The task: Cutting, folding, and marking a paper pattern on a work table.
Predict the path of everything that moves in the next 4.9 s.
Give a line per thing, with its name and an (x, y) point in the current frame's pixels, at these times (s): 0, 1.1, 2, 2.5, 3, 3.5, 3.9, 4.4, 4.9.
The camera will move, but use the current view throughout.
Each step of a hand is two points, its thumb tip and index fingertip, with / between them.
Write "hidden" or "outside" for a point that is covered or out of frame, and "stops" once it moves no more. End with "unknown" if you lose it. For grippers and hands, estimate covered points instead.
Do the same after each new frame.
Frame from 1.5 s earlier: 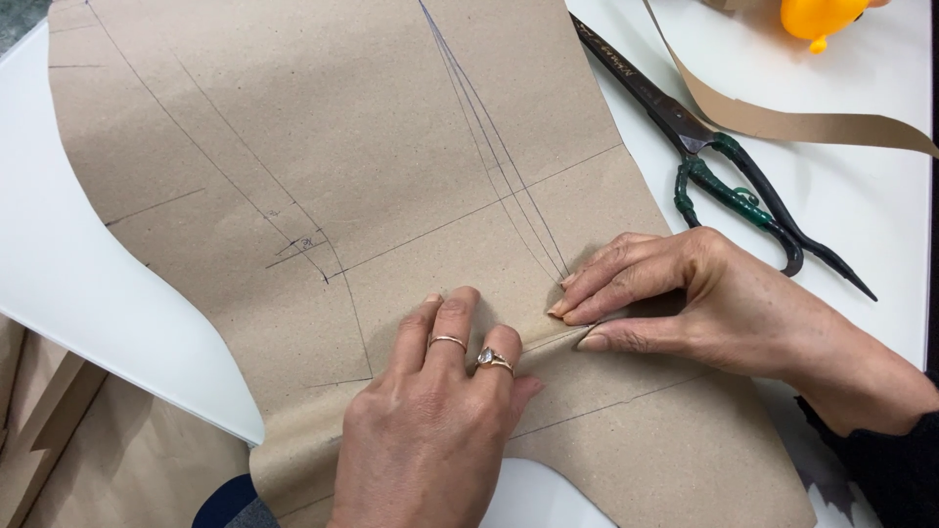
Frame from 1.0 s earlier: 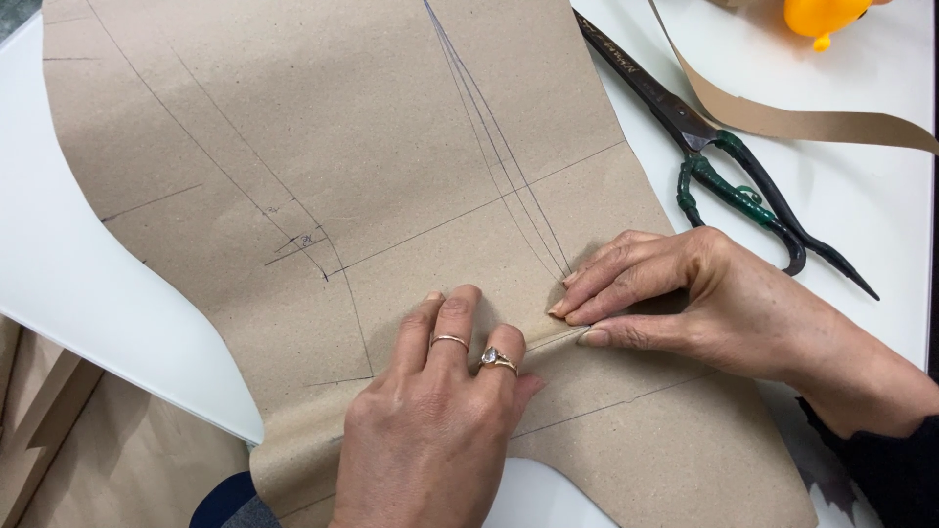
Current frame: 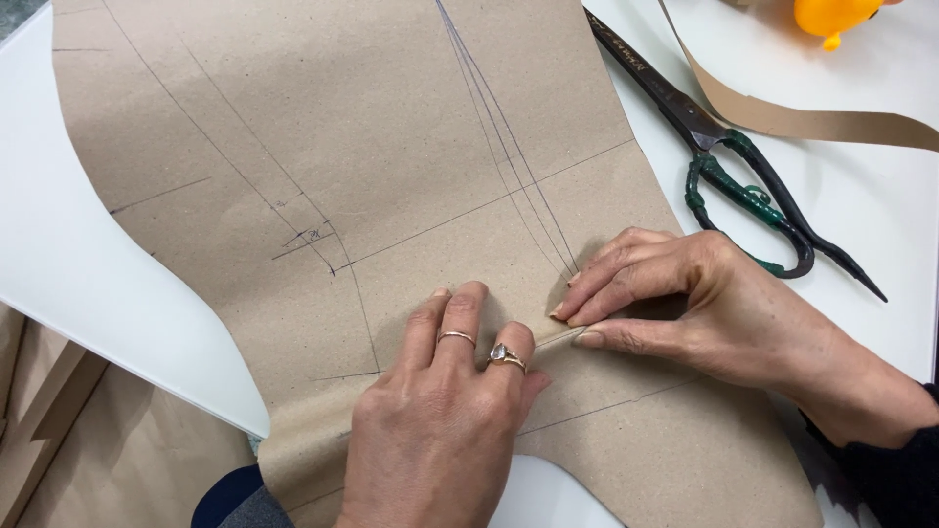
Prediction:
left hand: (537, 375)/(509, 351) (540, 376)/(511, 343) (498, 442)/(425, 372) (463, 424)/(410, 389) (469, 418)/(424, 385) (476, 411)/(438, 383) (481, 408)/(439, 378) (389, 465)/(302, 378) (393, 475)/(377, 390)
right hand: (579, 345)/(560, 328) (551, 353)/(537, 346) (535, 366)/(517, 354) (526, 381)/(505, 364) (517, 383)/(500, 366) (510, 391)/(497, 377) (493, 396)/(476, 377) (505, 437)/(454, 360) (488, 434)/(439, 381)

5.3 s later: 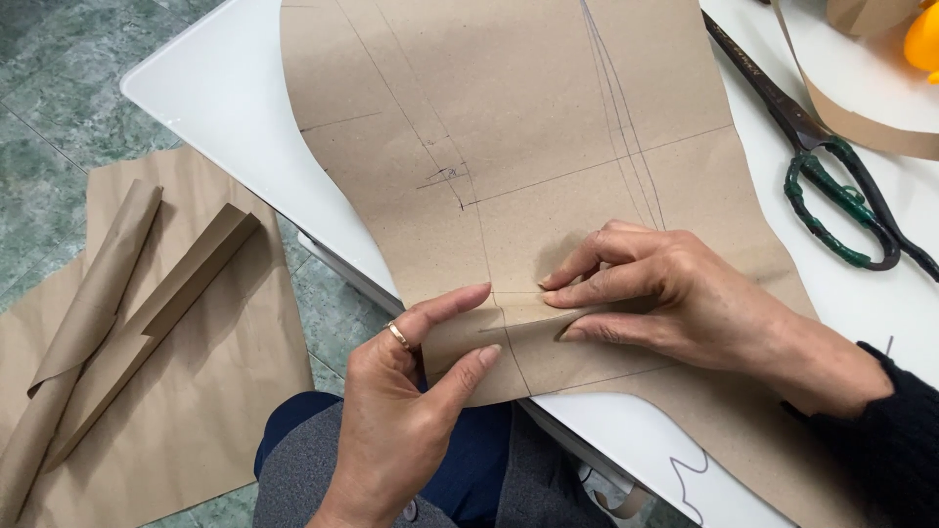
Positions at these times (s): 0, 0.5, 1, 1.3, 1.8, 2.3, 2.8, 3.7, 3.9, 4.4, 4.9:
left hand: (495, 350)/(485, 294) (494, 344)/(491, 305) (497, 341)/(491, 302) (501, 340)/(496, 296) (493, 350)/(460, 296) (512, 336)/(500, 317) (533, 323)/(514, 326) (524, 333)/(510, 338) (524, 334)/(508, 341) (548, 335)/(526, 342) (551, 359)/(547, 340)
right hand: (569, 338)/(539, 303) (568, 332)/(538, 305) (552, 332)/(527, 306) (551, 343)/(521, 303) (549, 326)/(521, 311) (547, 325)/(521, 311) (544, 327)/(520, 314) (668, 308)/(655, 300) (656, 327)/(639, 298) (616, 324)/(605, 304) (639, 310)/(629, 300)

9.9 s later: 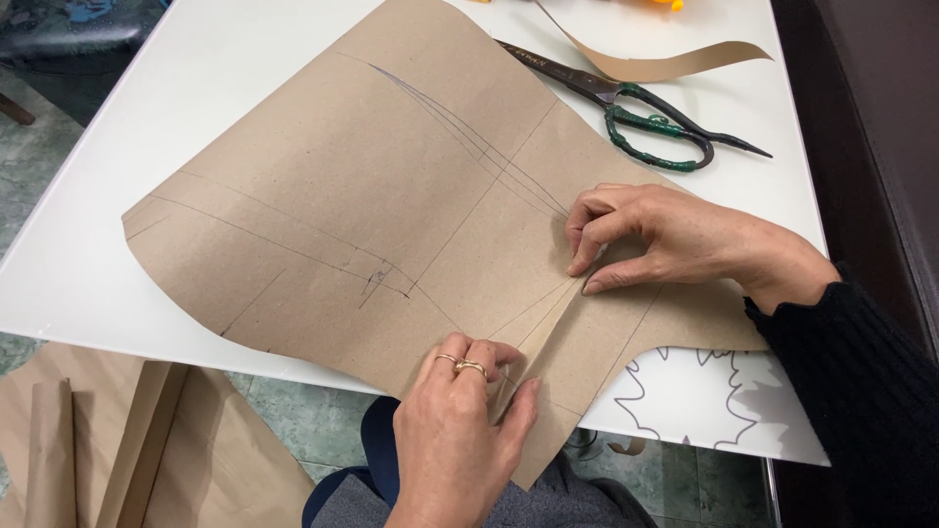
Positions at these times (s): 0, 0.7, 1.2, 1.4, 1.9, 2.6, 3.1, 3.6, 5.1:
left hand: (532, 383)/(514, 370) (527, 384)/(508, 375) (522, 379)/(513, 373) (522, 380)/(513, 376) (515, 372)/(508, 373) (486, 395)/(471, 400) (484, 377)/(467, 392) (479, 368)/(460, 383) (481, 369)/(460, 385)
right hand: (590, 296)/(583, 281) (595, 284)/(578, 275) (591, 287)/(576, 280) (589, 288)/(577, 283) (554, 329)/(548, 318) (540, 337)/(547, 330) (541, 332)/(552, 322) (540, 324)/(553, 315) (540, 323)/(557, 315)

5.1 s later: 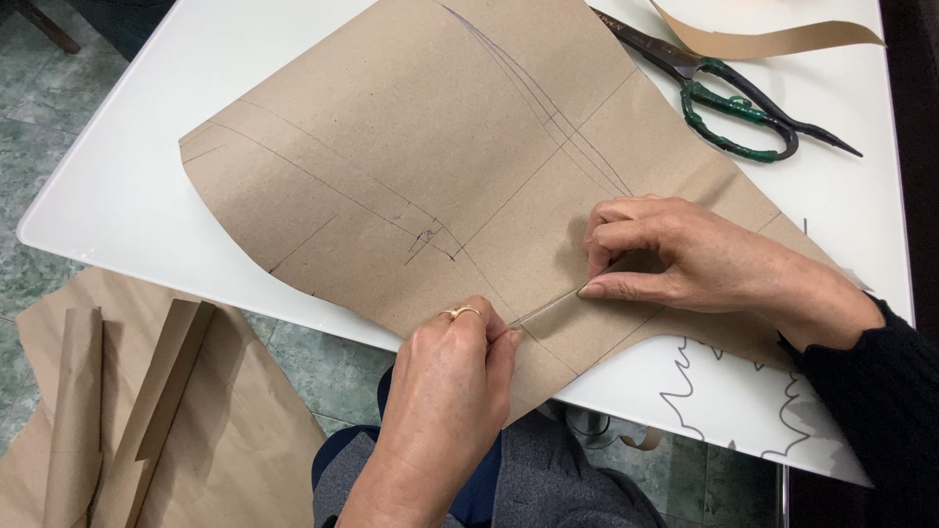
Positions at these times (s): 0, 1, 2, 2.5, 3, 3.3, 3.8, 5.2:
left hand: (516, 337)/(493, 350) (519, 338)/(495, 353) (519, 339)/(497, 353) (521, 339)/(497, 351) (516, 338)/(493, 348) (520, 337)/(485, 339) (510, 361)/(474, 366) (517, 348)/(485, 347)
right hand: (586, 296)/(604, 290) (589, 299)/(606, 295) (590, 299)/(608, 292) (572, 311)/(578, 300) (557, 298)/(576, 304) (553, 300)/(577, 299) (630, 268)/(623, 250) (564, 304)/(591, 307)

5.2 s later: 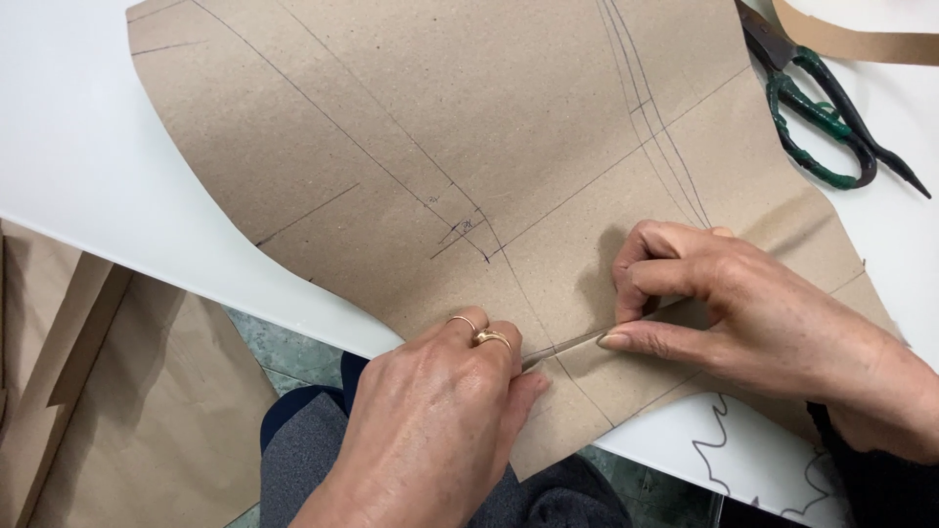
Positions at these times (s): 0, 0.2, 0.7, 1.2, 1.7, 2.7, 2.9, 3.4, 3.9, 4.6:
large brown paper pattern with pen lines: (566, 199) (567, 199) (569, 196) (569, 196) (568, 192) (560, 194) (558, 199) (556, 209) stops
left hand: (539, 382)/(500, 375) (540, 380)/(501, 373) (541, 369)/(505, 355) (536, 363)/(507, 349) (489, 384)/(499, 351) (555, 352)/(557, 352) (551, 363)/(559, 353) (543, 400)/(532, 345) (546, 400)/(510, 398) (555, 402)/(518, 385)
right hand: (606, 341)/(637, 348) (606, 339)/(637, 343) (606, 338)/(639, 338) (605, 337)/(638, 335) (604, 334)/(637, 330) (739, 286)/(723, 265) (719, 296)/(715, 281) (703, 313)/(716, 318) (722, 331)/(712, 317) (720, 331)/(712, 311)

